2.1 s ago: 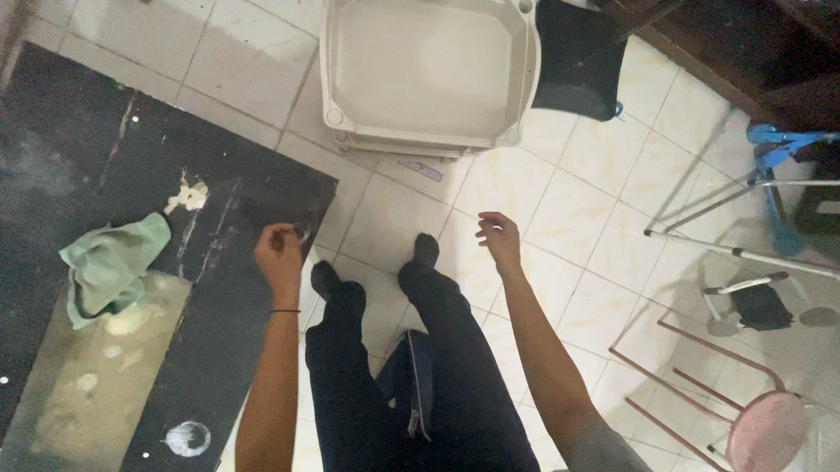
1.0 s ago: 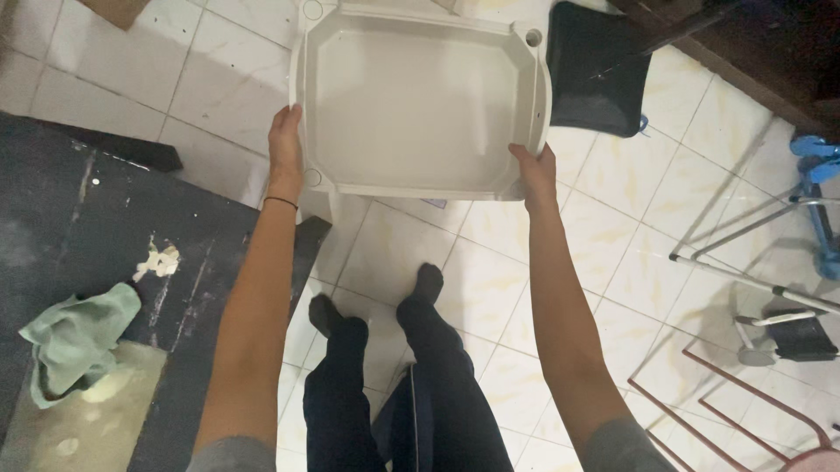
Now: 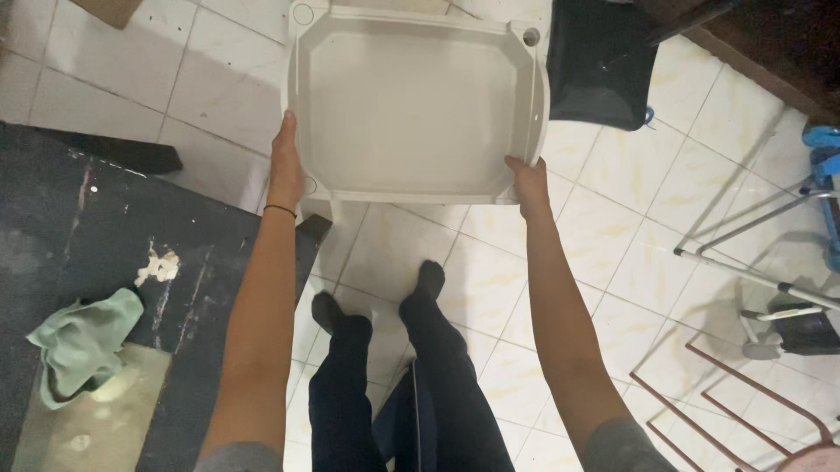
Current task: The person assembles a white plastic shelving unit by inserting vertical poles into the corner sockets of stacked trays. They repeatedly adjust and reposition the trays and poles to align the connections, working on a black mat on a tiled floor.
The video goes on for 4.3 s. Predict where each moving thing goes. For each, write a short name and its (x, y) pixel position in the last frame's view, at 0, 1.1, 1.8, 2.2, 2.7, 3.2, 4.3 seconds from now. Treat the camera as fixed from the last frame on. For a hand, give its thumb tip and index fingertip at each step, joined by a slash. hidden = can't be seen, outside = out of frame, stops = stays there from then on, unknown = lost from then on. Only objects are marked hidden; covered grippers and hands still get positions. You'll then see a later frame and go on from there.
white plastic three-tier shelf rack: (413, 113) (396, 89) (238, 417) outside outside outside outside
left hand: (288, 114)/(294, 115) (168, 97)/(220, 90) outside outside outside outside outside
right hand: (509, 157)/(514, 150) (531, 129)/(529, 111) (608, 182)/(585, 124) (219, 330)/(191, 244) outside outside outside

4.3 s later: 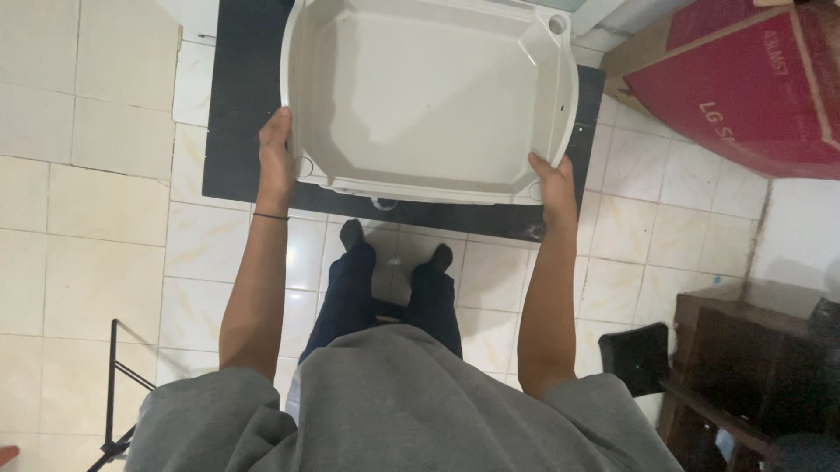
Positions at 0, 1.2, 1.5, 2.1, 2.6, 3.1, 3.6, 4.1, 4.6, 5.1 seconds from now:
white plastic three-tier shelf rack: (425, 108) (422, 137) (412, 141) (406, 145) (407, 154) (393, 161) (398, 159) (410, 164) stops
left hand: (283, 109)/(307, 116) (299, 124)/(318, 117) (287, 132)/(307, 122) (285, 140)/(301, 132) (287, 140)/(306, 140) (460, 254)/(463, 222) (447, 246)/(455, 241) (486, 224)/(500, 210) (536, 200)/(546, 167) (540, 195)/(521, 177)
right hand: (533, 155)/(534, 143) (529, 169)/(533, 157) (526, 176)/(523, 162) (530, 188)/(519, 179) (533, 190)/(522, 177) (511, 221)/(507, 199) (481, 217)/(481, 212) (508, 199)/(509, 189) (509, 175)/(522, 156) (517, 162)/(512, 159)

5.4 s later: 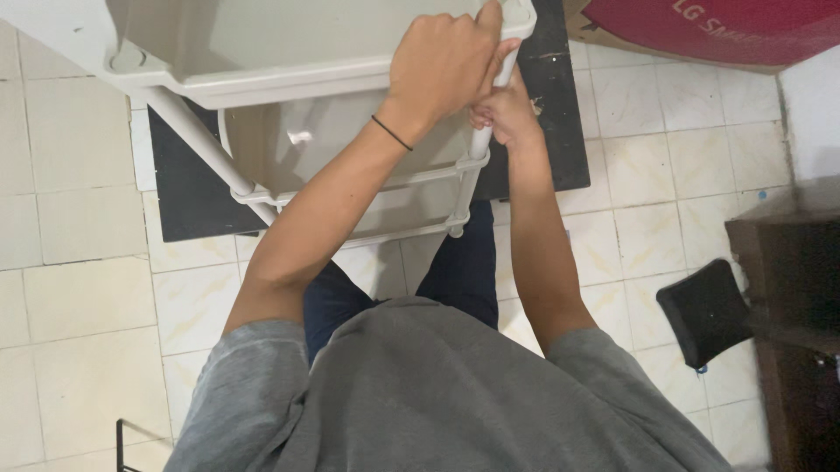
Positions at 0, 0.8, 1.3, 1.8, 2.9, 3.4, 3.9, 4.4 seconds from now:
white plastic three-tier shelf rack: (341, 115) (342, 116) (342, 110) (339, 110) (341, 107) (348, 97) (341, 100) (336, 119)
left hand: (513, 47)/(478, 25) (525, 28)/outside (531, 33)/(479, 16) (532, 33)/(481, 18) (456, 168)/(427, 148) (426, 176)/(396, 174) (426, 178)/(398, 168) (492, 130)/(477, 80)
right hand: (476, 98)/(486, 53) (474, 82)/(481, 78) (474, 70)/(477, 77) (479, 57)/(482, 57) (469, 84)/(470, 74) (473, 87)/(476, 74) (465, 78)/(469, 70) (472, 78)/(474, 68)

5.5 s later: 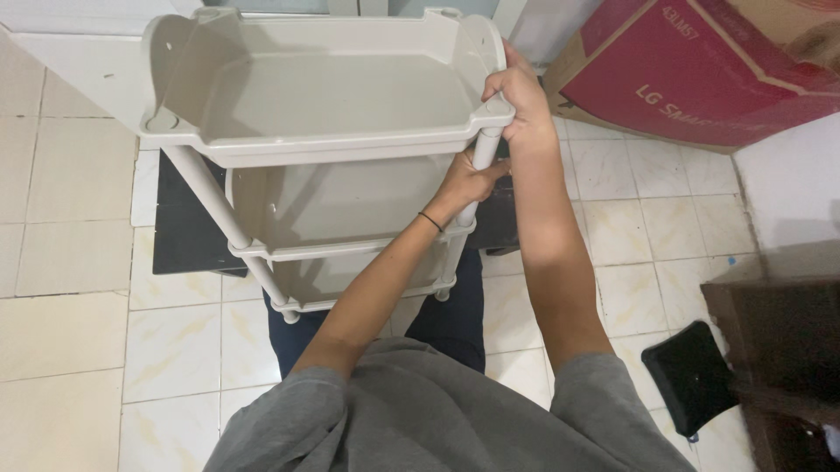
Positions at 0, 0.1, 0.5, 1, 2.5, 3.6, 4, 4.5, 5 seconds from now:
left hand: (511, 162)/(501, 174) (511, 168)/(500, 176) (506, 170)/(502, 172) (505, 167)/(496, 155) (510, 174)/(502, 184) (511, 189)/(496, 181) (505, 196)/(483, 189) (454, 166)/(438, 170) (494, 152)/(453, 143)
right hand: (487, 92)/(481, 32) (490, 93)/(479, 35) (491, 93)/(486, 43) (495, 98)/(486, 47) (494, 105)/(483, 57) (495, 102)/(484, 52) (492, 102)/(480, 51) (515, 127)/(481, 135) (520, 151)/(489, 131)

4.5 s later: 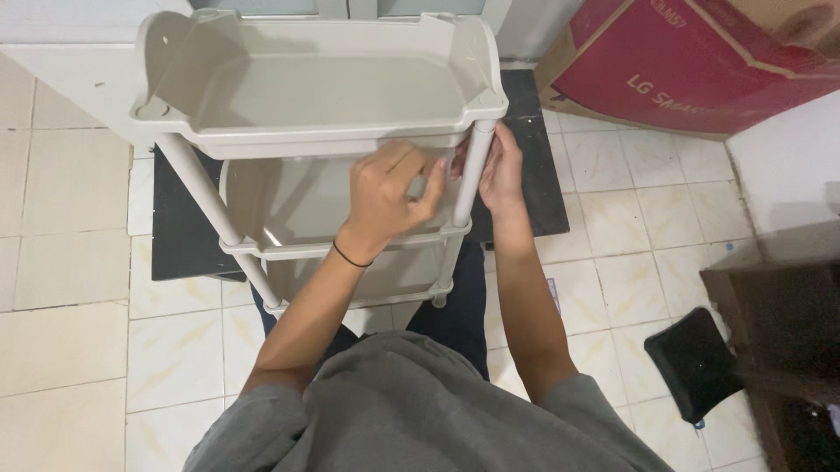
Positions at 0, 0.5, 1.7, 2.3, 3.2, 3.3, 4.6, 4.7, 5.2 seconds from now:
left hand: (442, 162)/(427, 166) (482, 147)/(441, 140) (486, 135)/(438, 140) (486, 154)/(445, 149) (414, 173)/(404, 171) (384, 184)/(373, 183) (512, 117)/(504, 111) (514, 117)/(509, 110) (473, 133)/(446, 125)
right hand: (502, 123)/(469, 131) (508, 146)/(477, 128) (458, 168)/(454, 162) (470, 207)/(468, 198) (451, 185)/(451, 180) (457, 192)/(459, 186) (465, 158)/(463, 158) (467, 153)/(462, 153) (465, 155)/(469, 153)

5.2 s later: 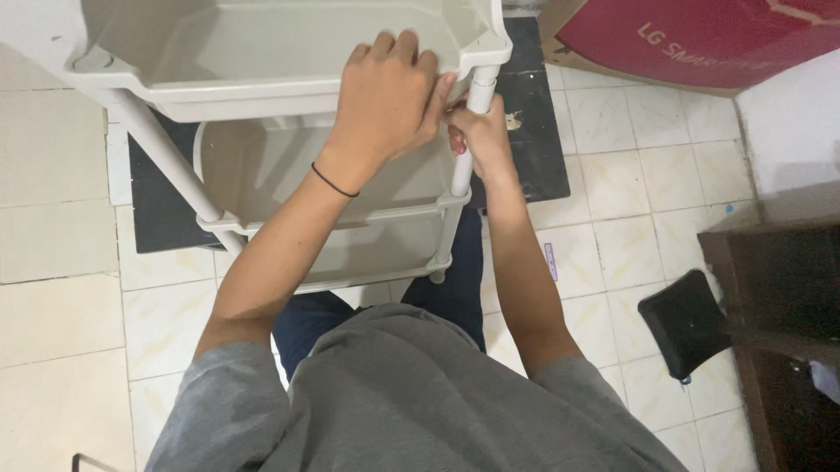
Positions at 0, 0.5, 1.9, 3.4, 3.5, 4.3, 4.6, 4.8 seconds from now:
white plastic three-tier shelf rack: (322, 138) (317, 147) (320, 120) (349, 76) (351, 84) (350, 67) stops
left hand: (453, 83)/(424, 75) (465, 90)/(409, 91) (484, 44)/(421, 52) outside/(471, 7) outside/(469, 6) outside outside outside
right hand: (449, 113)/(454, 111) (444, 126)/(441, 117) (464, 104)/(462, 91) (504, 62)/(500, 57) (504, 62)/(498, 58) (506, 43)/(505, 45) (499, 55)/(495, 49) (493, 60)/(488, 55)

